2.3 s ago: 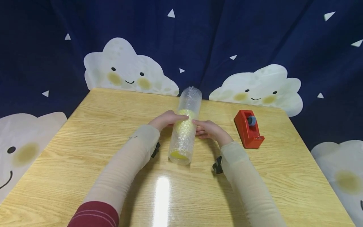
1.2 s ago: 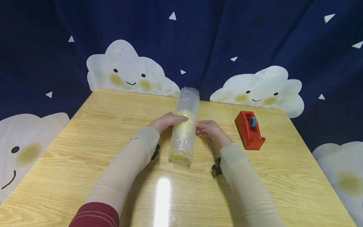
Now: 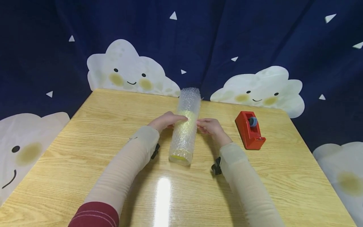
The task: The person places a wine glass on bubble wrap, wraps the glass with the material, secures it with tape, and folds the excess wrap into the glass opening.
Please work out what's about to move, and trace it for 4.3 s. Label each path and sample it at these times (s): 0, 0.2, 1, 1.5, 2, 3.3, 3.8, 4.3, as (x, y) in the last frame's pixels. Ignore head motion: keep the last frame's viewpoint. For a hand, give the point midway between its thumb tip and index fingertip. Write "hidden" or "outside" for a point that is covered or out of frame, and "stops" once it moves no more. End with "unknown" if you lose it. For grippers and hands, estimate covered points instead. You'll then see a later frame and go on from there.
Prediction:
right hand: (197, 122) (196, 122) (198, 123) (196, 123) (196, 123) (202, 121) (209, 120) (258, 128)

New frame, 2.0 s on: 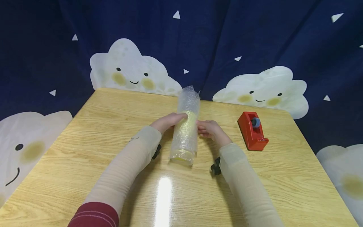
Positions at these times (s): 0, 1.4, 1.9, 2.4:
yellow wine glass in bubble wrap: (185, 127) (193, 128) stops
right hand: (198, 123) (204, 121) (211, 120) (261, 129)

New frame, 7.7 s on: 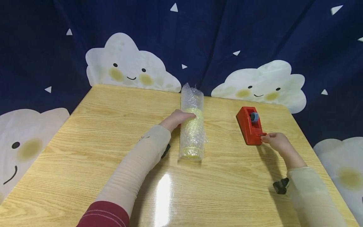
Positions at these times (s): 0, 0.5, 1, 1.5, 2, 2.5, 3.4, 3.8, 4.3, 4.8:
piece of clear tape: (263, 140) (264, 141) (265, 142) (257, 133) (224, 115) (200, 107) (196, 111) (196, 112) stops

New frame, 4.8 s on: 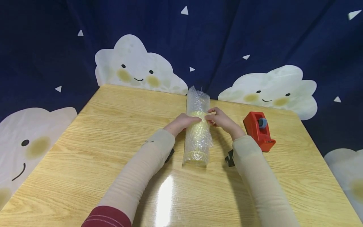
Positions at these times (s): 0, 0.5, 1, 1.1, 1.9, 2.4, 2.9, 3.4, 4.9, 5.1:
yellow wine glass in bubble wrap: (198, 127) (198, 127) (198, 127) (197, 127) (198, 127) (197, 127) (203, 124) (210, 113) (208, 108) (208, 108)
left hand: (195, 118) (194, 118) (194, 118) (194, 118) (194, 118) (195, 118) (200, 114) (206, 107) (202, 112) (201, 108)
right hand: (208, 114) (209, 115) (208, 121) (208, 121) (209, 121) (207, 123) (212, 118) (218, 110) (213, 113) (213, 113)

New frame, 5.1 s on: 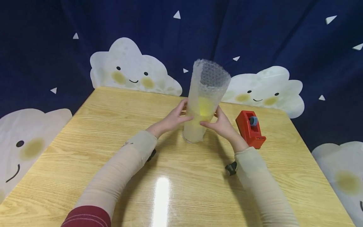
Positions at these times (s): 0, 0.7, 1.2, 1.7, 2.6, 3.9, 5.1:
yellow wine glass in bubble wrap: (201, 107) (202, 108) (200, 110) (200, 112) (199, 116) stops
left hand: (194, 107) (193, 100) (194, 101) (195, 102) (199, 95) (199, 103) (198, 95)
right hand: (206, 111) (206, 111) (206, 109) (210, 101) (207, 104) (212, 100) (207, 106)

